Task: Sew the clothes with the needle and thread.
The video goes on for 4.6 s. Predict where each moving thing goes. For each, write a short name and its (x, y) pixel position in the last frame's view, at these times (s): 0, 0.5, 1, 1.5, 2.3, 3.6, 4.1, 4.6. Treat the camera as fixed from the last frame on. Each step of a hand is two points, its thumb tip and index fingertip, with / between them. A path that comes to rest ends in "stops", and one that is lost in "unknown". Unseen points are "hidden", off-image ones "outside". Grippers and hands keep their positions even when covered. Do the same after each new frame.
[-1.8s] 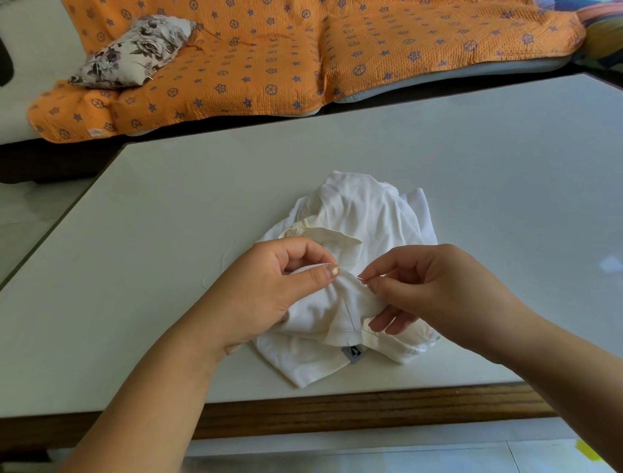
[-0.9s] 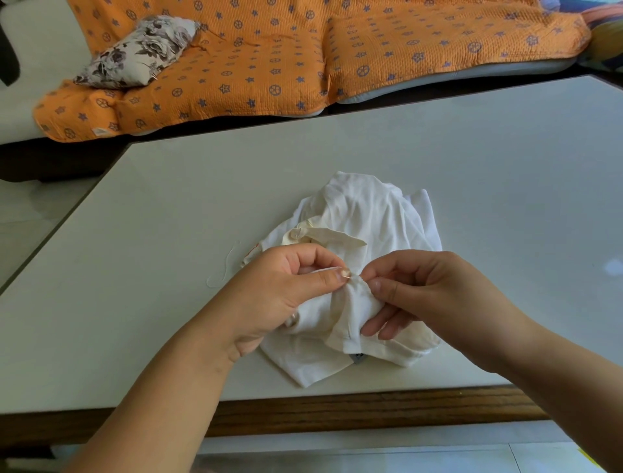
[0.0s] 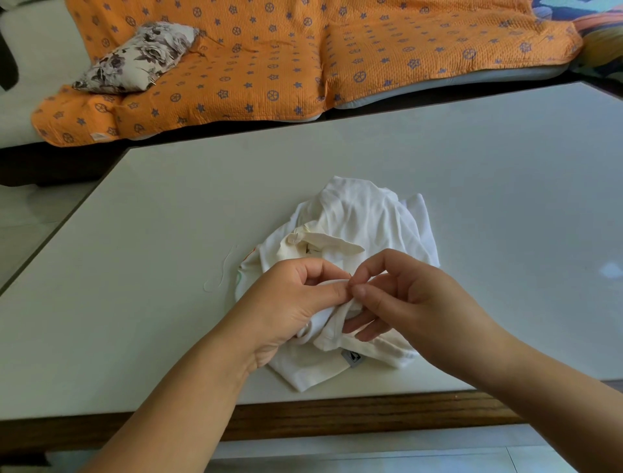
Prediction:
sewing needle with white thread: (350, 283) (410, 222) (472, 204) (351, 275) (346, 284) (395, 227) (461, 189) (380, 253)
left hand: (358, 288)/(358, 289) (343, 272)/(347, 275) (340, 270)/(339, 273) (342, 275)/(338, 270) (348, 278)/(346, 275) (358, 285)/(366, 276) (351, 281)/(363, 274) (346, 282)/(354, 275)
right hand: (359, 285)/(351, 291) (407, 225)/(404, 227) (451, 218)/(447, 214) (353, 283)/(356, 299) (355, 286)/(354, 300) (399, 228)/(396, 240) (446, 199)/(442, 202) (370, 267)/(371, 278)

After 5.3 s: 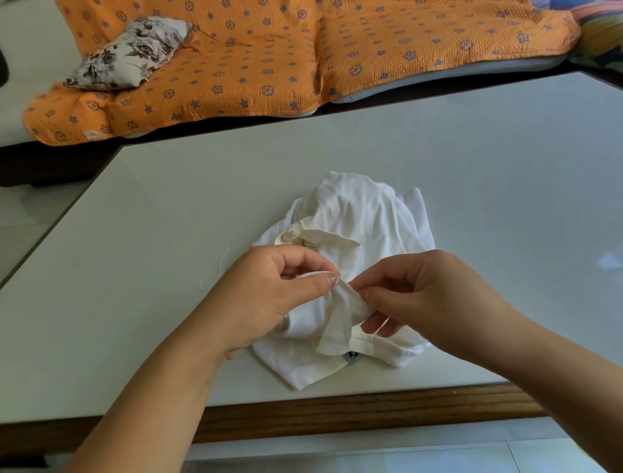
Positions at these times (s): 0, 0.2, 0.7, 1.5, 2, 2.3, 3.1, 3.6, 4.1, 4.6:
sewing needle with white thread: (349, 285) (350, 286) (348, 284) (345, 280) (355, 271) (381, 235) (444, 198) (339, 270) (337, 276) (344, 275)
left hand: (334, 278)/(340, 279) (334, 276)/(341, 277) (334, 276)/(340, 275) (346, 282)/(348, 284) (346, 276)/(351, 279) (342, 272)/(343, 275) (330, 268)/(333, 270) (328, 271)/(332, 266) (330, 275)/(332, 271) (343, 276)/(344, 271)
right hand: (364, 291)/(347, 294) (364, 292)/(348, 295) (364, 290)/(350, 294) (358, 287)/(350, 290) (359, 267)/(361, 276) (382, 238)/(381, 242) (438, 201)/(435, 201) (348, 284)/(339, 294) (347, 287)/(340, 295) (353, 277)/(349, 291)

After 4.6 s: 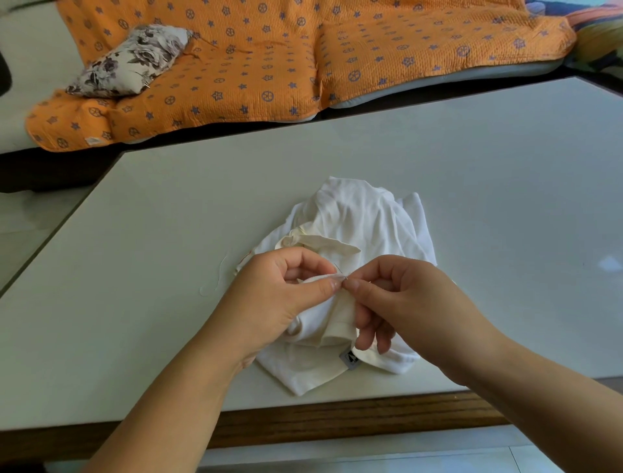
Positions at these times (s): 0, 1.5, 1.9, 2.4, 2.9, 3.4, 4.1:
sewing needle with white thread: (344, 280) (427, 193) (364, 255) (347, 283) stops
left hand: (342, 281)/(343, 276) (346, 289)/(354, 282) (341, 292)/(344, 286) (333, 284)/(340, 280) (330, 283)/(336, 281) (332, 285)/(340, 284) (337, 288)/(342, 286)
right hand: (352, 282)/(349, 296) (417, 203)/(414, 208) (365, 267)/(365, 276) (364, 292)/(348, 295) (360, 293)/(351, 298) stops

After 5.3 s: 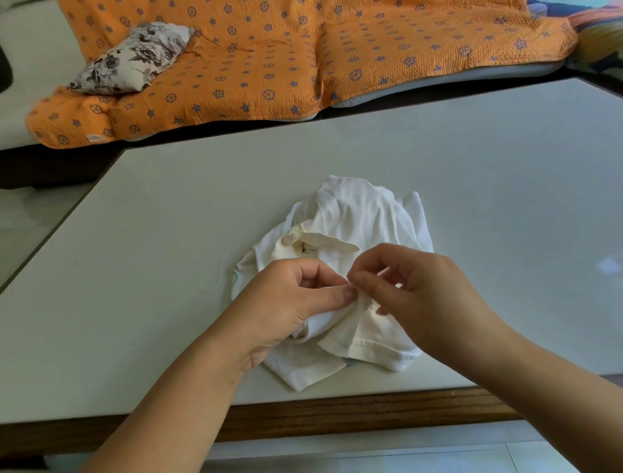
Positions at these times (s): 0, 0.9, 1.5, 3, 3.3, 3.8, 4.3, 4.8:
sewing needle with white thread: (349, 278) (398, 212) (356, 266) (345, 284) (351, 280) (357, 280) (432, 195) (370, 260)
left hand: (365, 296)/(357, 293) (339, 286)/(344, 282) (334, 283)/(335, 276) (345, 285)/(339, 281) (347, 285)/(348, 277) (357, 292)/(368, 293) (350, 288)/(359, 285) (347, 288)/(357, 286)
right hand: (353, 273)/(349, 283) (393, 230)/(390, 233) (358, 280)/(355, 290) (361, 292)/(353, 301) (358, 283)/(355, 294) (360, 268)/(355, 276) (427, 200)/(423, 200) (371, 262)/(370, 273)

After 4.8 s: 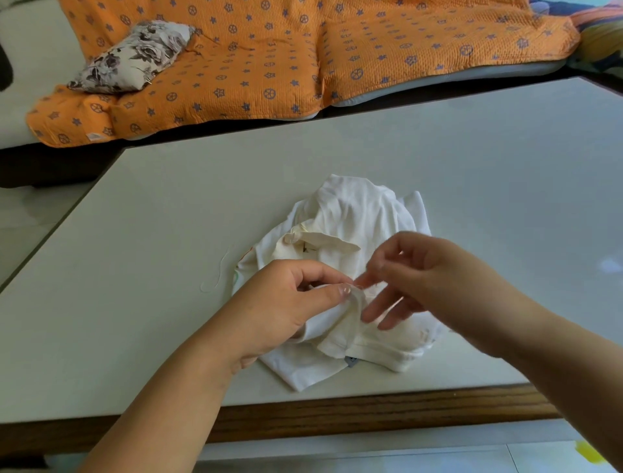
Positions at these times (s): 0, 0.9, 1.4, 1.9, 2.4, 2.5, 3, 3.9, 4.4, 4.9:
sewing needle with white thread: (372, 260) (353, 294) (351, 292) (350, 287) (350, 280) (365, 257) (450, 198) (347, 286) (348, 286) (355, 283)
left hand: (348, 289)/(359, 286) (343, 285)/(349, 283) (343, 292)/(347, 292) (347, 294)/(350, 292) (355, 289)/(355, 290) (355, 285)/(352, 286) (345, 282)/(341, 284) (338, 272)/(346, 275) (338, 285)/(339, 279) (351, 288)/(354, 277)
right hand: (373, 263)/(373, 273) (370, 302)/(352, 308) (362, 300)/(352, 306) (360, 293)/(350, 290) (358, 278)/(351, 283) (376, 252)/(372, 260) (432, 212)/(428, 211) (354, 299)/(353, 312) (356, 298)/(357, 313) (362, 285)/(360, 299)

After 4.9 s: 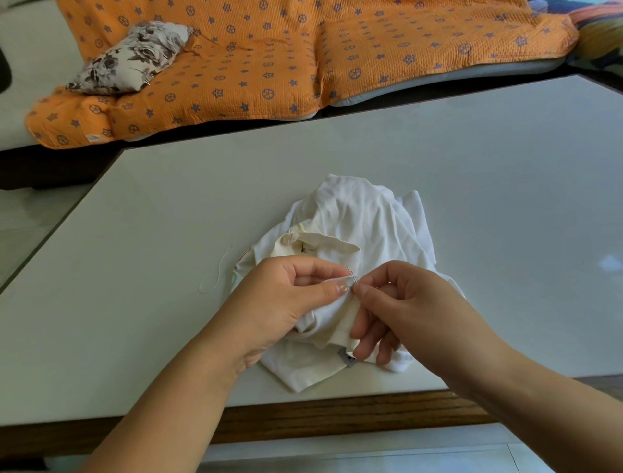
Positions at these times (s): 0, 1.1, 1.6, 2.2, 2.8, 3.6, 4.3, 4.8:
sewing needle with white thread: (352, 283) (420, 198) (362, 253) (356, 284) (354, 283) (344, 282) (392, 227) (438, 204)
left hand: (349, 288)/(352, 277) (346, 291)/(354, 287) (345, 290)/(350, 283) (336, 291)/(341, 284) (336, 287)/(343, 284) (343, 291)/(351, 290) (346, 281)/(347, 281) (330, 275)/(337, 278)
right hand: (359, 284)/(357, 299) (406, 216)/(404, 214) (376, 259)/(363, 264) (367, 286)/(354, 292) (367, 286)/(354, 292) (362, 287)/(353, 290) (398, 222)/(392, 235) (438, 207)/(431, 207)

